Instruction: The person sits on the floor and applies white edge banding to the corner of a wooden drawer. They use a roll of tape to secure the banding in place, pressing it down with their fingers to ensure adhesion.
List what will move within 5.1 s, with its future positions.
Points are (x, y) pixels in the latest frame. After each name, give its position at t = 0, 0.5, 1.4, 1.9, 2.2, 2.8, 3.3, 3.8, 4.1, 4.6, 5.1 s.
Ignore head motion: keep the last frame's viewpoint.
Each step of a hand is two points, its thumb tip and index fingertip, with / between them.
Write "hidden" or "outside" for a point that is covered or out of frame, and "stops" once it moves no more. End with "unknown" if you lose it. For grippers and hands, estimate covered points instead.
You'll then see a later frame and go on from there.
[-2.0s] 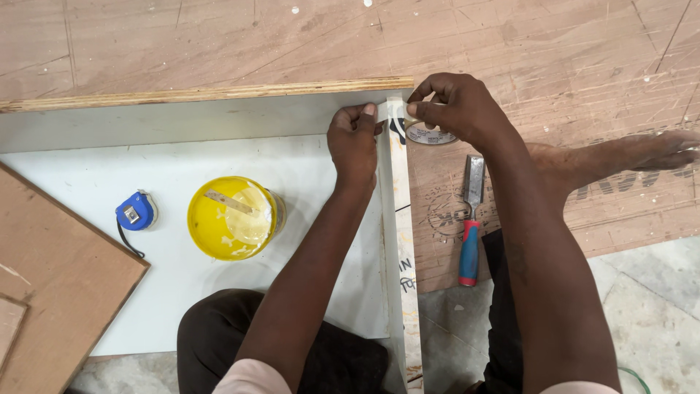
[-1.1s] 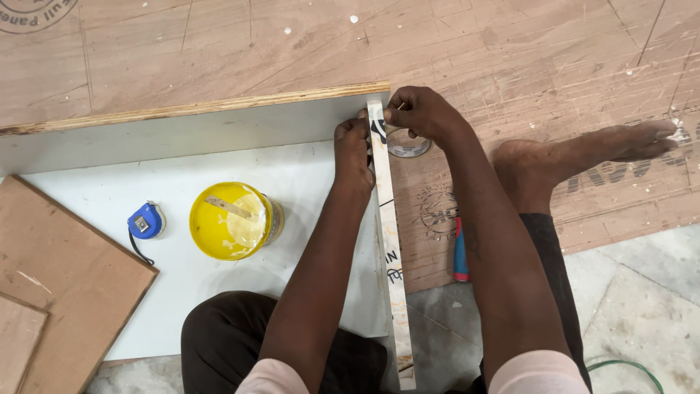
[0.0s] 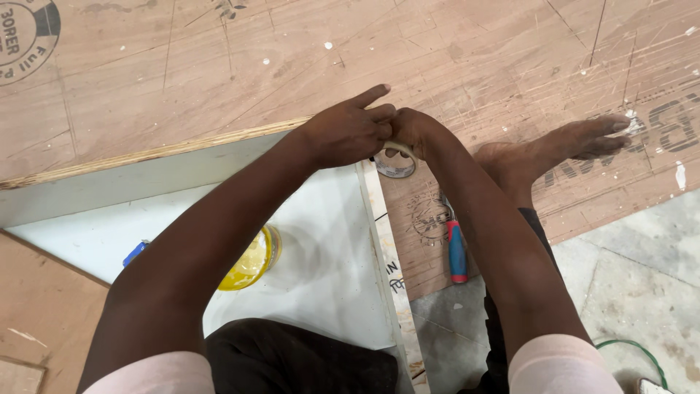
roll of masking tape: (395, 159) (392, 166) (442, 196) (396, 155) (385, 165) (420, 174) (395, 200) (397, 153) (393, 141) (398, 145) (397, 149)
left hand: (372, 145)/(362, 150) (369, 146)/(362, 150) (361, 147)/(356, 146) (346, 165)/(331, 132) (339, 161)/(335, 134) (343, 175)/(341, 165) (393, 188)/(380, 180) (347, 147)/(347, 156) (341, 146)/(344, 151) (339, 145)/(343, 151) (338, 148)/(341, 156)
right hand: (375, 138)/(373, 137) (386, 123)/(375, 134) (437, 178)/(437, 177) (387, 160)/(389, 138) (381, 180)/(377, 151) (417, 161)/(403, 147) (388, 204)/(375, 175) (390, 154)/(387, 142) (387, 141)/(378, 132) stops

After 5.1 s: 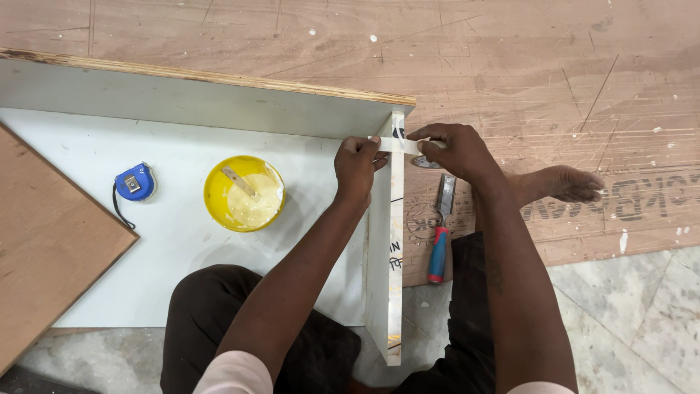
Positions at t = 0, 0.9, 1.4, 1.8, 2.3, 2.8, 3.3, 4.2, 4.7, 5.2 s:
roll of masking tape: (428, 154) (413, 170) (406, 171) (408, 173) (404, 177) (407, 181) (404, 193) (411, 166) (398, 185) (402, 184)
left hand: (375, 137)/(374, 145) (375, 142)/(377, 152) (376, 141)/(372, 146) (382, 151)/(398, 134) (397, 163)/(395, 161) (398, 159)/(393, 158) (394, 156)/(386, 158) (383, 175)/(387, 152) (378, 163)/(377, 139) (380, 158)/(379, 139)
right hand: (423, 148)/(415, 138) (398, 147)/(402, 151) (388, 147)/(394, 154) (393, 148)/(394, 151) (395, 157)/(388, 154) (397, 156)/(391, 157) (408, 170)/(404, 172) (411, 170)/(411, 151) (406, 168)/(399, 161) (397, 171)/(394, 170)

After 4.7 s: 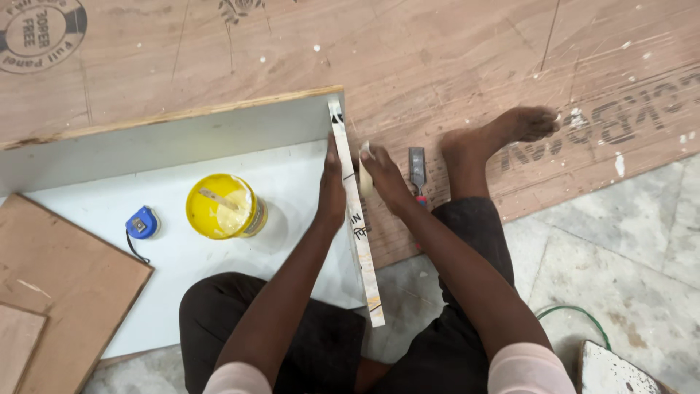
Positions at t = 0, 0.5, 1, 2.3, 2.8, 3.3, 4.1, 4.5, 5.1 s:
roll of masking tape: (365, 171) (371, 169) (370, 201) (410, 177) (380, 199) (369, 202) (373, 195) stops
left hand: (329, 154)/(333, 134) (340, 150)/(339, 135) (335, 185)/(339, 177) (347, 216)/(331, 199) (325, 191)/(325, 175) (319, 187)/(324, 167) (246, 193)/(227, 181) (195, 220)/(173, 217) (219, 245)/(183, 238)
right hand: (365, 153)/(363, 149) (359, 158)/(363, 159) (362, 187)/(364, 181) (404, 168)/(406, 150) (371, 188)/(375, 175) (359, 197)/(365, 181) (359, 196)/(371, 179) (355, 197)/(372, 180) (366, 192)/(373, 176)

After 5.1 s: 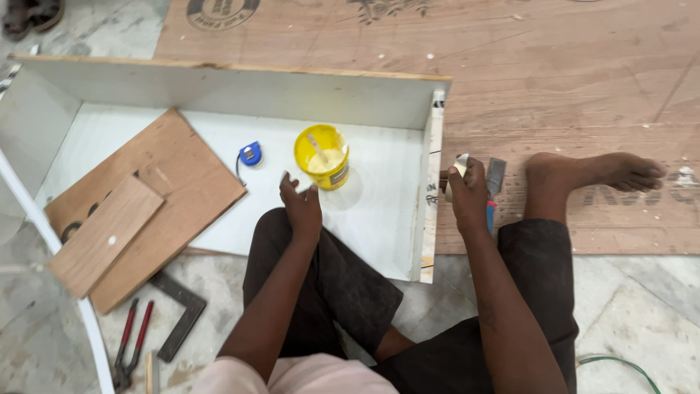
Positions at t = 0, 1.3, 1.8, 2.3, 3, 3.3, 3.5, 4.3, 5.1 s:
roll of masking tape: (457, 175) (455, 162) (451, 165) (446, 167) (444, 166) (454, 139) (455, 131) (455, 142) (452, 143)
left hand: (313, 186)/(289, 172) (413, 134)/(410, 142) (413, 143)/(404, 146) (422, 144)/(408, 153) (431, 149)/(428, 154) (422, 130)/(419, 138) (416, 128)/(416, 134) (409, 135)/(411, 142) (408, 138)/(409, 144)
right hand: (452, 167)/(460, 158) (452, 165)/(456, 142) (447, 171)/(452, 147) (442, 174)/(447, 150) (438, 176)/(452, 142) (443, 137)/(447, 134) (443, 126)/(446, 127) (445, 134)/(445, 135) (444, 134)/(444, 135)

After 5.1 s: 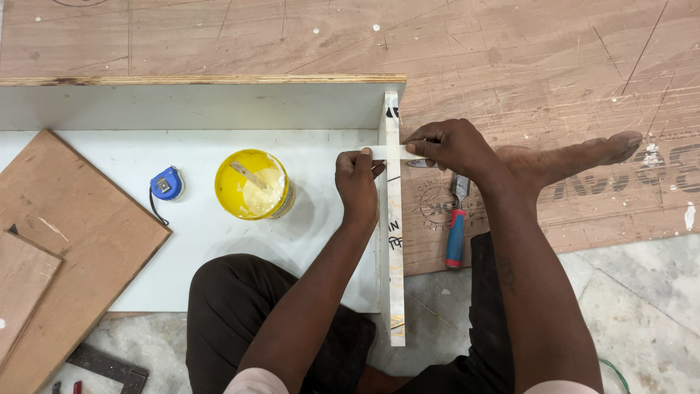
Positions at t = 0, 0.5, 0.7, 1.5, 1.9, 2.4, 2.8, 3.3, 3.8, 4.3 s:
roll of masking tape: (420, 156) (415, 166) (416, 171) (416, 178) (415, 177) (413, 171) (415, 178) (429, 176) (414, 160) (428, 152)
left hand: (366, 150)/(368, 156) (375, 155)/(376, 161) (378, 155)/(380, 162) (377, 149)/(374, 141) (399, 158)/(410, 155) (399, 157)/(393, 157) (398, 160)/(393, 159) (378, 157)/(377, 157) (362, 146)/(365, 135) (381, 144)/(383, 131)
right hand: (409, 147)/(409, 144) (401, 152)/(403, 151) (399, 152)/(401, 152) (396, 155)/(399, 161) (396, 156)/(398, 154) (399, 155)/(399, 153) (402, 151)/(398, 157) (420, 154)/(437, 146) (410, 172)/(425, 145) (412, 162)/(438, 136)

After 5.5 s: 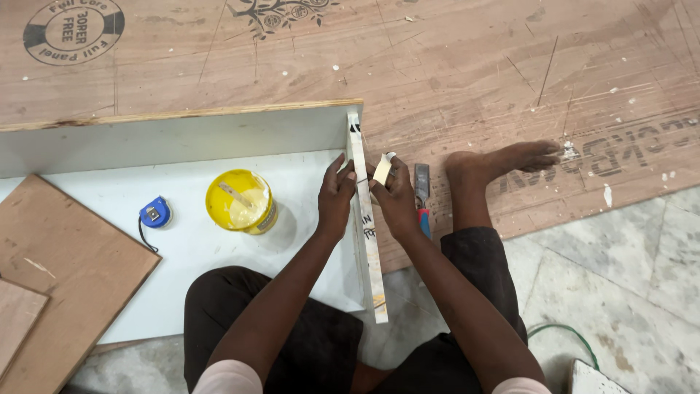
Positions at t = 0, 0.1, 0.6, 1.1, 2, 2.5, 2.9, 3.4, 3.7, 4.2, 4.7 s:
roll of masking tape: (383, 171) (385, 177) (388, 212) (396, 222) (396, 219) (403, 210) (407, 215) (410, 202) (378, 227) (362, 237) (365, 237)
left hand: (351, 177)/(346, 160) (354, 190)/(350, 173) (359, 242)/(358, 224) (354, 312)/(358, 293) (335, 317)/(337, 312) (322, 305)/(313, 296) (297, 270)/(293, 267) (280, 247)/(284, 263) (346, 231)/(332, 202) (358, 228)/(345, 196) (341, 215)/(340, 209)
right hand: (372, 182)/(388, 156) (373, 191)/(389, 162) (379, 227)/(394, 196) (388, 232)/(401, 204) (386, 223)/(402, 204) (392, 214)/(404, 198) (402, 211)/(416, 192) (395, 219)/(412, 188) (369, 239)/(376, 205) (355, 248)/(356, 206) (356, 249)/(368, 205)

